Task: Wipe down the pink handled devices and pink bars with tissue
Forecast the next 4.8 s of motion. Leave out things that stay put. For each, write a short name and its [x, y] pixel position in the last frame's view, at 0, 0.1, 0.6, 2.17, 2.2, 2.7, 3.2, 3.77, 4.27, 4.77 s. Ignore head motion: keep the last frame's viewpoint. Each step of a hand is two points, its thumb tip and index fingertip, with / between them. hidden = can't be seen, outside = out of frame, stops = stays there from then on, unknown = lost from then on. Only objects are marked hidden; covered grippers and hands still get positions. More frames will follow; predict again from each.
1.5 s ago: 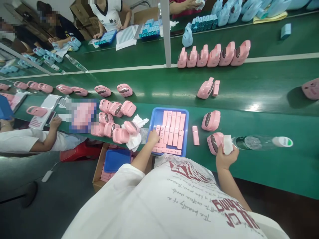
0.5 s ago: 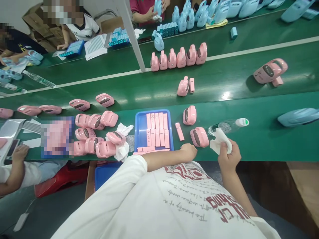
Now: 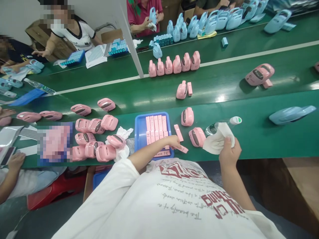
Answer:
white tissue: [218, 139] [219, 140] [205, 139] [198, 135] [195, 134] [180, 124] [174, 148] [213, 138] [210, 145] [198, 144]
pink bar: [181, 148] [182, 140] [170, 138] [174, 138] stops
pink bar: [149, 138] [149, 138] [149, 138] [158, 141] [161, 141] [174, 141] [174, 133] [183, 152] [169, 136] [158, 123]
left hand: [185, 147]/[183, 143] [182, 139]/[181, 143] [169, 130]/[178, 137] [158, 140]/[161, 138] [161, 140]/[165, 139] [169, 125]/[181, 138] [171, 126]/[182, 136] [183, 156]/[182, 152] unknown
right hand: [227, 136]/[223, 136] [233, 136]/[227, 134] [211, 134]/[210, 130] [205, 132]/[200, 129] [203, 131]/[198, 129] [181, 126]/[175, 121] [179, 155]/[170, 148] [220, 134]/[213, 136] [212, 140]/[207, 137] [199, 141]/[201, 134]

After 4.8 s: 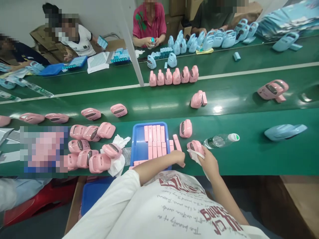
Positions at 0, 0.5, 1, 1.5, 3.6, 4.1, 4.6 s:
white tissue: [196, 157] [187, 149] [155, 111] [157, 113] [167, 130] [189, 126] [192, 136]
pink bar: [157, 133] [148, 120] [149, 111] stops
pink handled device: [196, 148] [177, 140] [156, 109] [158, 104] stops
left hand: [184, 169]/[182, 163] [149, 122]/[148, 119] [135, 113]/[134, 114] [122, 112]/[122, 115] [152, 143]/[163, 130] [144, 152]/[169, 131] [150, 151]/[177, 142]
right hand: [198, 154]/[199, 147] [182, 142]/[179, 138] [154, 107]/[154, 106] [155, 110]/[155, 109] [173, 152]/[160, 140] [202, 125]/[185, 121] [208, 138]/[185, 131]

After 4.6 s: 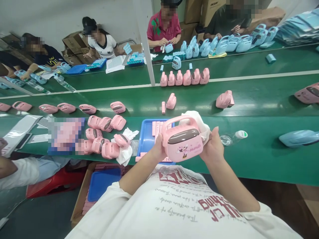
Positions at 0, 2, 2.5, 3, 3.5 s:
white tissue: [198, 125] [220, 120] [209, 124] [185, 151] [206, 148]
pink handled device: [182, 139] [187, 126] [188, 126] [188, 126] [194, 157]
left hand: [160, 131]/[183, 129] [168, 136]/[180, 126] [167, 127]/[180, 129] [182, 137]/[184, 127] [186, 166]/[190, 151]
right hand: [214, 125]/[192, 121] [213, 148]/[184, 127] [211, 135]/[197, 121] [181, 158]/[178, 148] [201, 150]/[207, 156]

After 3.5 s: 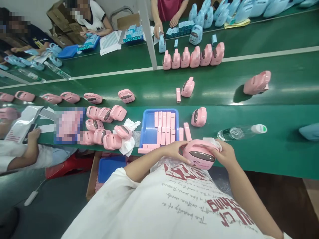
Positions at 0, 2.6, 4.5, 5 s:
white tissue: [212, 143] [262, 117] hidden [265, 126]
pink bar: [156, 119] [155, 124] [159, 135] [164, 134]
pink handled device: [198, 154] [206, 136] stops
clear plastic bottle with white cap: [241, 133] [241, 133] hidden [247, 138]
left hand: [189, 161]/[193, 145] [155, 124]/[160, 122] [158, 119]/[176, 132] [161, 118]/[177, 131]
right hand: [207, 146]/[213, 151] [258, 119]/[261, 129] unknown

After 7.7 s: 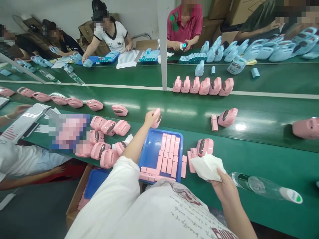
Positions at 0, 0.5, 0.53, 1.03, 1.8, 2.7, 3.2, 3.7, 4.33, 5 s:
white tissue: [208, 167] [191, 139] [189, 139] [197, 148] hidden [179, 176] [157, 175] [148, 172] [160, 191] [165, 205]
pink handled device: [156, 118] hidden hidden hidden hidden [150, 189] [138, 175] [131, 183] [123, 192] [128, 183]
left hand: [159, 114]/[155, 117] [173, 135]/[174, 136] [174, 136]/[175, 138] [177, 146]/[178, 146] [167, 166]/[172, 166] [161, 204]/[158, 165] [147, 200]/[145, 162] unknown
right hand: [216, 166]/[211, 162] [186, 153]/[182, 140] [183, 156]/[178, 144] [188, 169]/[182, 156] unknown

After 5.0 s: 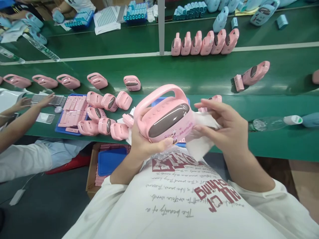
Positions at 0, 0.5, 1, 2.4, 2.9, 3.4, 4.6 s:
white tissue: [202, 133] [182, 110] hidden [209, 111] [196, 105] [188, 103] [201, 134]
pink handled device: [164, 116] [161, 110] [166, 113] [164, 110] [170, 109] [170, 112] [168, 73]
left hand: [175, 143]/[155, 109] [178, 133]/[162, 106] [174, 143]/[155, 107] [179, 141]/[158, 111] [182, 129]/[158, 100] [175, 126]/[163, 104] [171, 80]/[164, 72]
right hand: [193, 126]/[199, 105] [185, 127]/[183, 111] unknown

